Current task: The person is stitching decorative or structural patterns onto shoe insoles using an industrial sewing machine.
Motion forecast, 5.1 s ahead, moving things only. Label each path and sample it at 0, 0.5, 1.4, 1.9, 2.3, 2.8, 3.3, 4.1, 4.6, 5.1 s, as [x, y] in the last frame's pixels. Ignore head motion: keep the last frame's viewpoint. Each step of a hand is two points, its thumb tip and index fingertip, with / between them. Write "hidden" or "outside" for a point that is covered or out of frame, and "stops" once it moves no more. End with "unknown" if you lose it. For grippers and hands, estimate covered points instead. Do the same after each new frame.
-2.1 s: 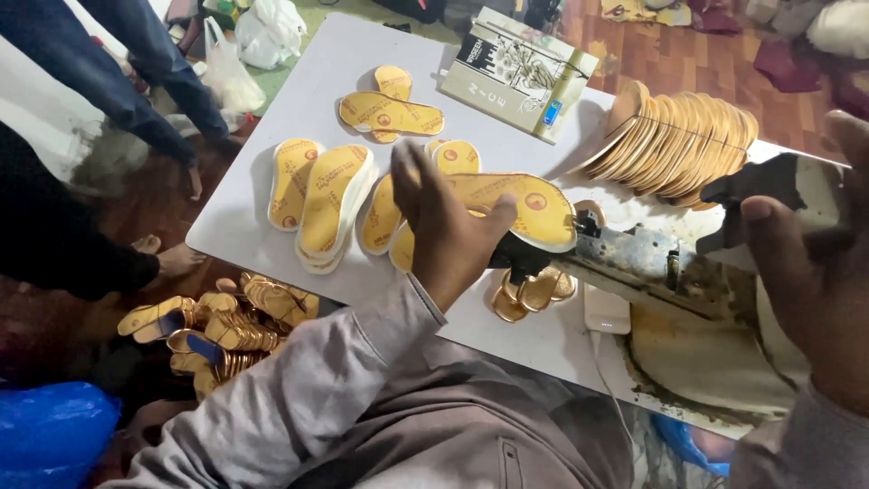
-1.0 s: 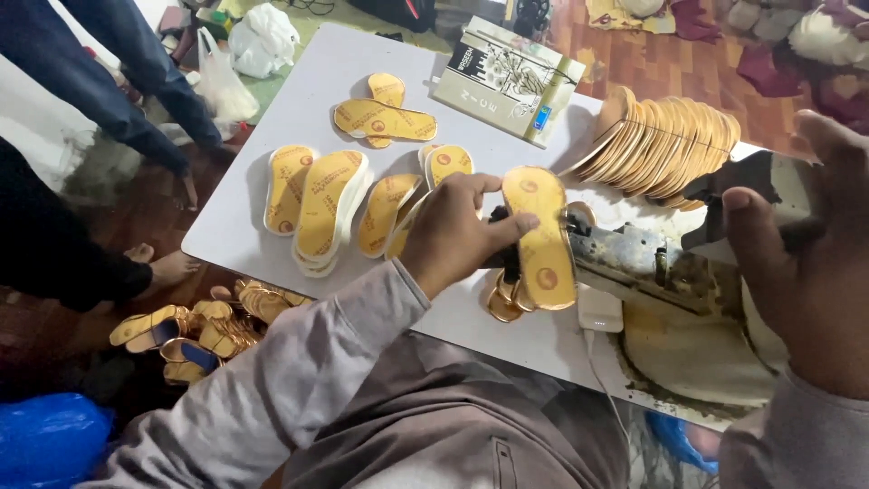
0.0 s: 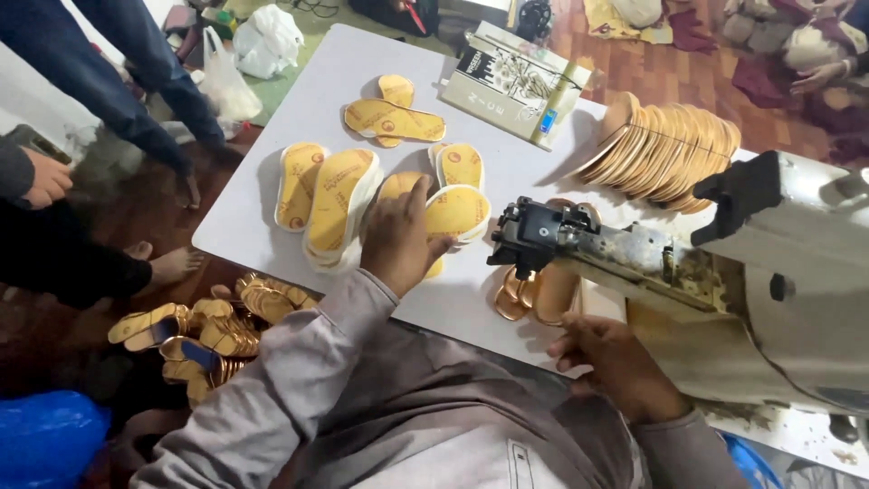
yellow insole with copper face: [441, 213] [442, 234] [513, 289] [533, 301] [557, 264] [556, 216] [550, 197] [512, 198] [519, 225] [547, 251]
left hand: [453, 241]/[426, 181] [445, 241]/[441, 221] [507, 281]/[503, 279] [546, 304]/[526, 293] [547, 287]/[505, 277] [558, 225]/[538, 218] [554, 190]/[537, 189] [528, 210]/[438, 155] [555, 210]/[554, 209] [561, 263]/[514, 233]
right hand: [570, 317]/[557, 337] [547, 319]/[570, 351] [548, 307]/[519, 305] [565, 322]/[535, 321] [615, 289]/[600, 275] [743, 208]/[854, 90] [729, 206]/[813, 120] [734, 200]/[805, 131] [733, 202]/[804, 136] [739, 195]/[809, 132]

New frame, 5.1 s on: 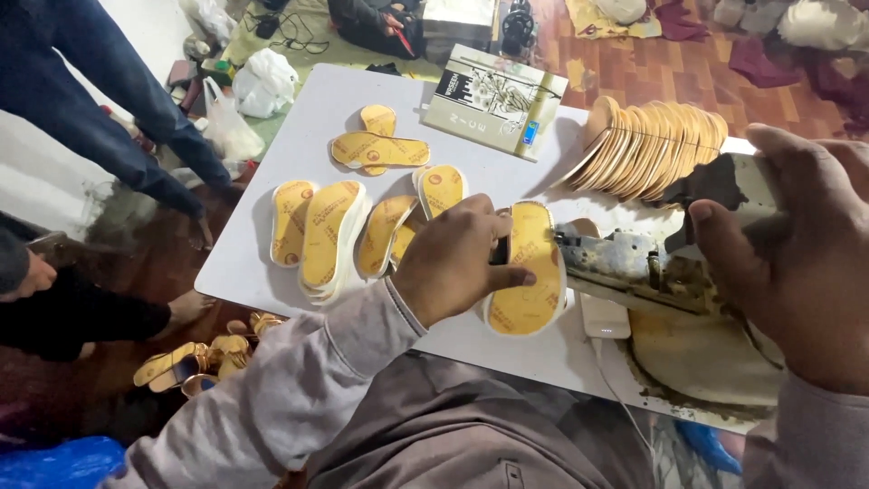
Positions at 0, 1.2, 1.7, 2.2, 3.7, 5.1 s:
yellow insole with copper face: [527, 268] [515, 233] [511, 240] [521, 272] [502, 422] [471, 349]
left hand: [541, 279]/[493, 253] [537, 223]/[539, 209] [531, 223]/[522, 216] [535, 257]/[495, 250] [507, 369]/[510, 357] [421, 303]/[431, 313]
right hand: [700, 200]/[762, 131] [702, 202]/[763, 135] [704, 201]/[761, 131] [707, 201]/[756, 136] [537, 359]/[553, 346] [507, 389]/[500, 385]

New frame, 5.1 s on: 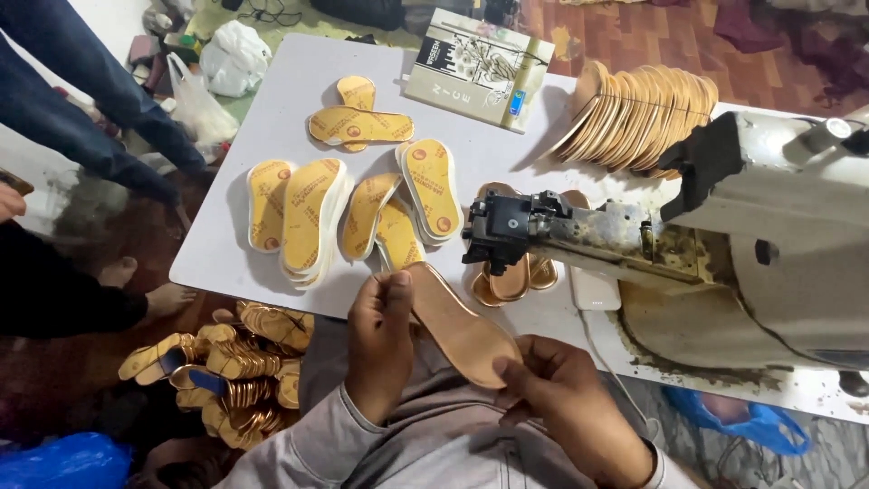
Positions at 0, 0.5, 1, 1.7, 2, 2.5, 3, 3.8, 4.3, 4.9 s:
yellow insole with copper face: [459, 326] [500, 244] [500, 244] hidden hidden hidden hidden hidden hidden hidden
yellow insole marked 22 with two round logos: [432, 187] [426, 186] [390, 161] [510, 317] [525, 350] [517, 269] [528, 220] [482, 168] [471, 193] [488, 215]
left hand: [405, 281]/[416, 291] [440, 185]/[399, 149] [412, 200]/[357, 135] [502, 310]/[505, 285] [525, 345]/[519, 311] [514, 288]/[495, 259] [525, 208]/[499, 207] [496, 182]/[461, 202] [490, 205]/[397, 158] [523, 199]/[521, 194]
right hand: [496, 364]/[489, 360] [480, 328]/[475, 332] [506, 323]/[483, 303] [545, 330]/[501, 330] [550, 369]/[515, 371] [580, 299]/[579, 272] [706, 189]/[797, 55] [714, 177]/[780, 76] [717, 176]/[771, 87] [708, 169]/[772, 89]

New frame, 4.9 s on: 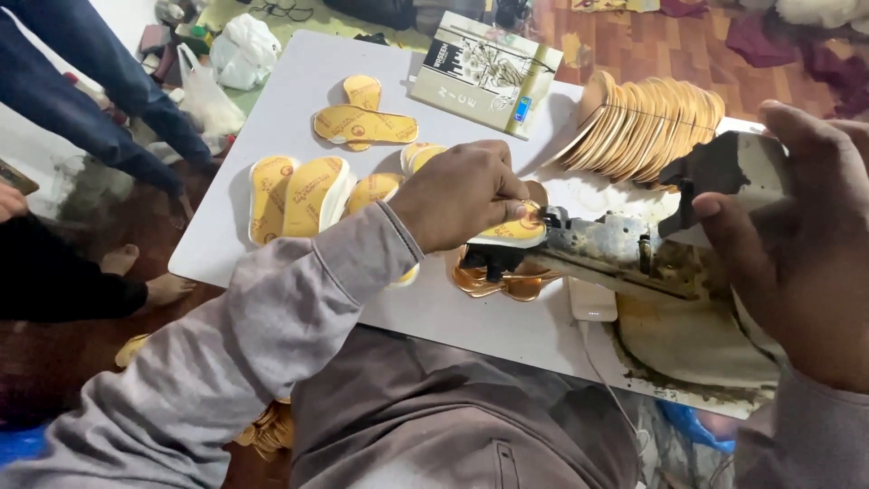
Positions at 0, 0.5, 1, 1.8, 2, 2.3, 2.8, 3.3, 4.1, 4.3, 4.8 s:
yellow insole marked 22 with two round logos: [489, 225] [508, 262] [512, 204] [479, 199] [509, 213] [500, 222] [524, 247] [555, 184] [528, 267] [521, 287] [477, 313]
left hand: [525, 211]/[524, 205] [531, 255]/[486, 235] [512, 195]/[501, 189] [507, 197]/[459, 128] [530, 207]/[525, 184] [525, 208]/[507, 196] [519, 240]/[482, 223] [518, 226]/[531, 208] [511, 294]/[513, 266] [482, 317]/[492, 237] [488, 309]/[501, 275]
right hand: [709, 191]/[776, 115] [714, 196]/[774, 113] [710, 194]/[767, 124] [710, 191]/[768, 121] [712, 192]/[772, 121] [711, 189]/[769, 119] [709, 187]/[766, 120] [677, 343]/[712, 258] [595, 331]/[607, 278] [542, 378]/[548, 364] [526, 390]/[548, 369]

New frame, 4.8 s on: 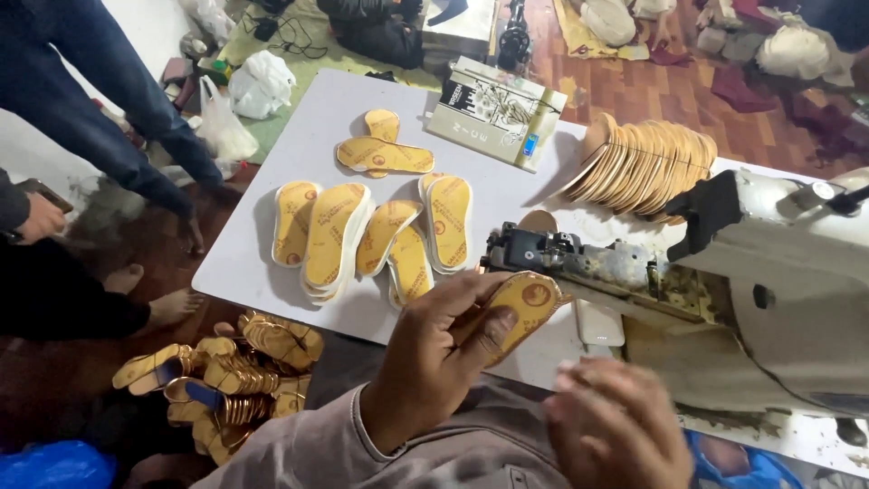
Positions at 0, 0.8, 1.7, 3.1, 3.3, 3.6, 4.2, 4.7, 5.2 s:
yellow insole marked 22 with two round logos: [500, 319] [504, 342] [577, 250] [435, 246] [419, 240] [409, 251] [440, 267] [407, 279] [403, 284]
left hand: [511, 314]/[521, 284] [507, 342]/[524, 307] [495, 336]/[493, 266] [472, 255]/[460, 213] [458, 254]/[451, 219] [437, 260]/[439, 243] [455, 267]/[467, 260] [429, 282]/[443, 258] [448, 291]/[444, 260]
right hand: [544, 394]/[564, 374] [554, 323]/[549, 339] [623, 341]/[615, 339] outside outside outside [787, 428]/[756, 355] [505, 337]/[490, 282] [509, 343]/[498, 276]

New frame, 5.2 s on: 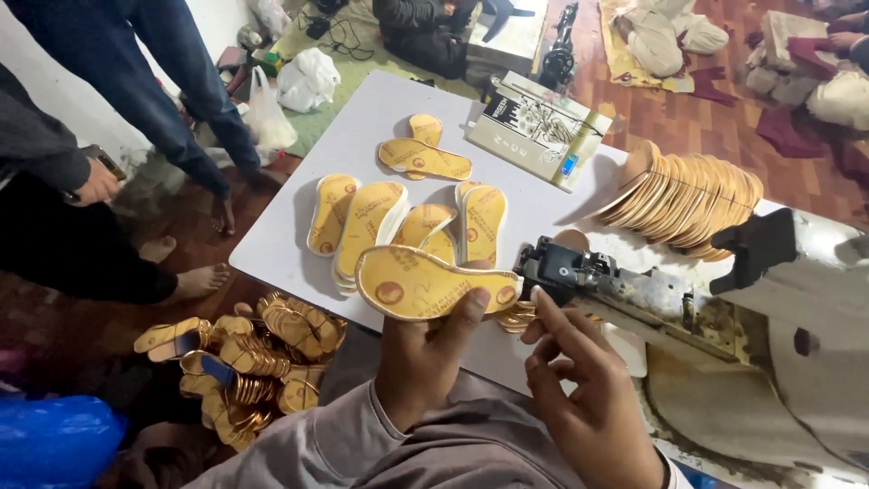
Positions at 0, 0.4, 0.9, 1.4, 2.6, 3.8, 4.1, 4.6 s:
yellow insole marked 22 with two round logos: [437, 285] [454, 276] [445, 262] [427, 280] [445, 299] [419, 283] [428, 322] [402, 265]
left hand: [482, 298]/[480, 267] [476, 286]/[490, 266] [469, 276]/[482, 259] [475, 296]/[481, 259] [467, 304]/[471, 275] [456, 294]/[443, 246] [477, 319]/[486, 283] [446, 278]/[429, 234]
right hand: [534, 359]/[530, 290] [535, 351]/[544, 277] [540, 351]/[537, 295] [511, 344]/[516, 279] [514, 345]/[513, 334] [502, 326]/[502, 296] [497, 375]/[498, 287] [480, 331]/[497, 271]

